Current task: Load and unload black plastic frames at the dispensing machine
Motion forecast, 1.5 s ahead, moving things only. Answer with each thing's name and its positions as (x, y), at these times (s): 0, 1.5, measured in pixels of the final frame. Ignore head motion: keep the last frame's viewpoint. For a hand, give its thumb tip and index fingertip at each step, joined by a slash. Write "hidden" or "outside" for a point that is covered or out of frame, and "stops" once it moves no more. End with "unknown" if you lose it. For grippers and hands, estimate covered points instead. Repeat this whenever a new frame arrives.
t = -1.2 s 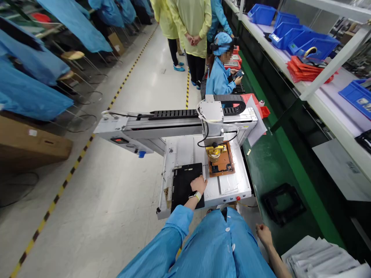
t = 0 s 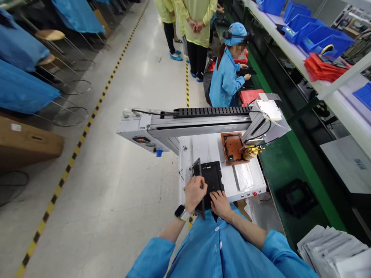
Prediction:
black hinged fixture lid: (198, 188) (180, 194)
black plastic frame: (212, 182) (266, 185)
left hand: (202, 184)/(203, 184) (186, 184)/(181, 186)
right hand: (212, 202)/(210, 194) (278, 215)/(271, 213)

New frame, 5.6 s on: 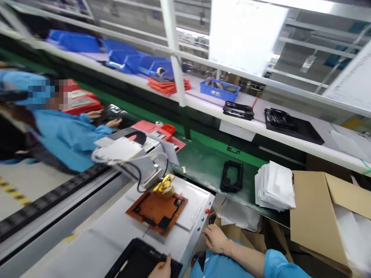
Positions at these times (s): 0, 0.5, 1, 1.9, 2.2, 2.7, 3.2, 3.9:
black hinged fixture lid: (142, 264) hidden hidden (145, 253) stops
stack of black plastic frames: (238, 110) (238, 110) (234, 115) (222, 179) (213, 173) (217, 173) (214, 175) (214, 173)
right hand: (206, 240)/(201, 237) (234, 126)/(234, 119) (230, 123)/(230, 121) (218, 162)/(210, 176) (223, 163)/(210, 175) (229, 171)/(217, 174) (229, 163)/(222, 178) (224, 166)/(218, 171)

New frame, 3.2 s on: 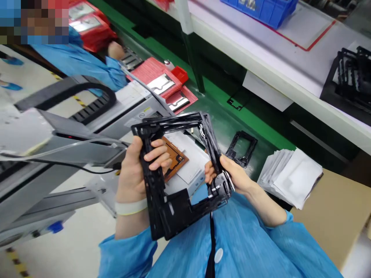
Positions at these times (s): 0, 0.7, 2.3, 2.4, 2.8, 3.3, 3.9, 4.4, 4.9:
orange hinged fixture lid: (171, 158) (171, 158) (171, 158) (171, 158) (171, 158) (168, 164) (149, 170) (120, 187) (128, 185)
stack of black plastic frames: (183, 174) (194, 163) (217, 154) (218, 153) (218, 132) (218, 125) stops
black plastic frame: (169, 167) (169, 167) (169, 167) (169, 167) (169, 167) (169, 167) (169, 167) (170, 172) (117, 168)
left hand: (136, 131)/(147, 148) (150, 127)/(164, 137) (214, 138)/(219, 136) (208, 140)/(214, 136) (197, 173)/(198, 175) (193, 166)/(192, 160) (179, 165)/(180, 167) (170, 172)/(173, 184) (172, 171)/(172, 182)
right hand: (220, 157)/(208, 169) (216, 152)/(210, 153) unknown

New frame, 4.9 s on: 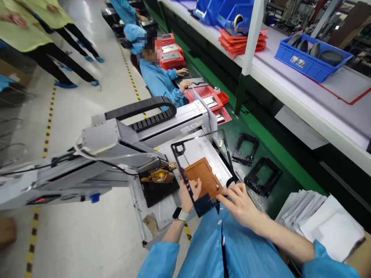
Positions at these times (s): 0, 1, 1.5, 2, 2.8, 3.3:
black plastic frame: (204, 171) (183, 186) (186, 182) (224, 158) (289, 151) (284, 149)
left hand: (200, 179)/(198, 190) (202, 178)/(204, 188) (201, 178)/(203, 188) (202, 179)/(201, 189) (202, 189)/(200, 198) (202, 189)/(200, 201)
right hand: (225, 200)/(215, 200) (220, 214)/(209, 211) (221, 208)/(210, 208) (228, 187)/(225, 183) (276, 157)/(276, 156) (241, 159)/(241, 158)

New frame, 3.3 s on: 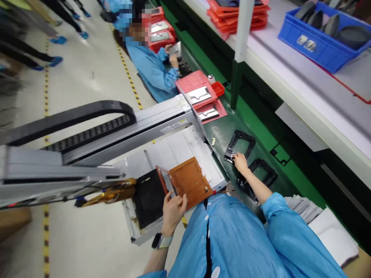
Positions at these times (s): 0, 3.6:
orange hinged fixture lid: (168, 185) (191, 180)
right hand: (235, 159)/(234, 158) (250, 211)/(254, 211)

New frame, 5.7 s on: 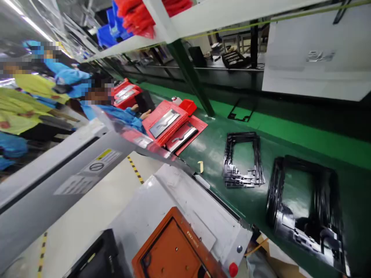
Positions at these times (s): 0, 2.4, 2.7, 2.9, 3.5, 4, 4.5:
black hinged fixture lid: (96, 261) (96, 261) (96, 261) outside outside outside outside

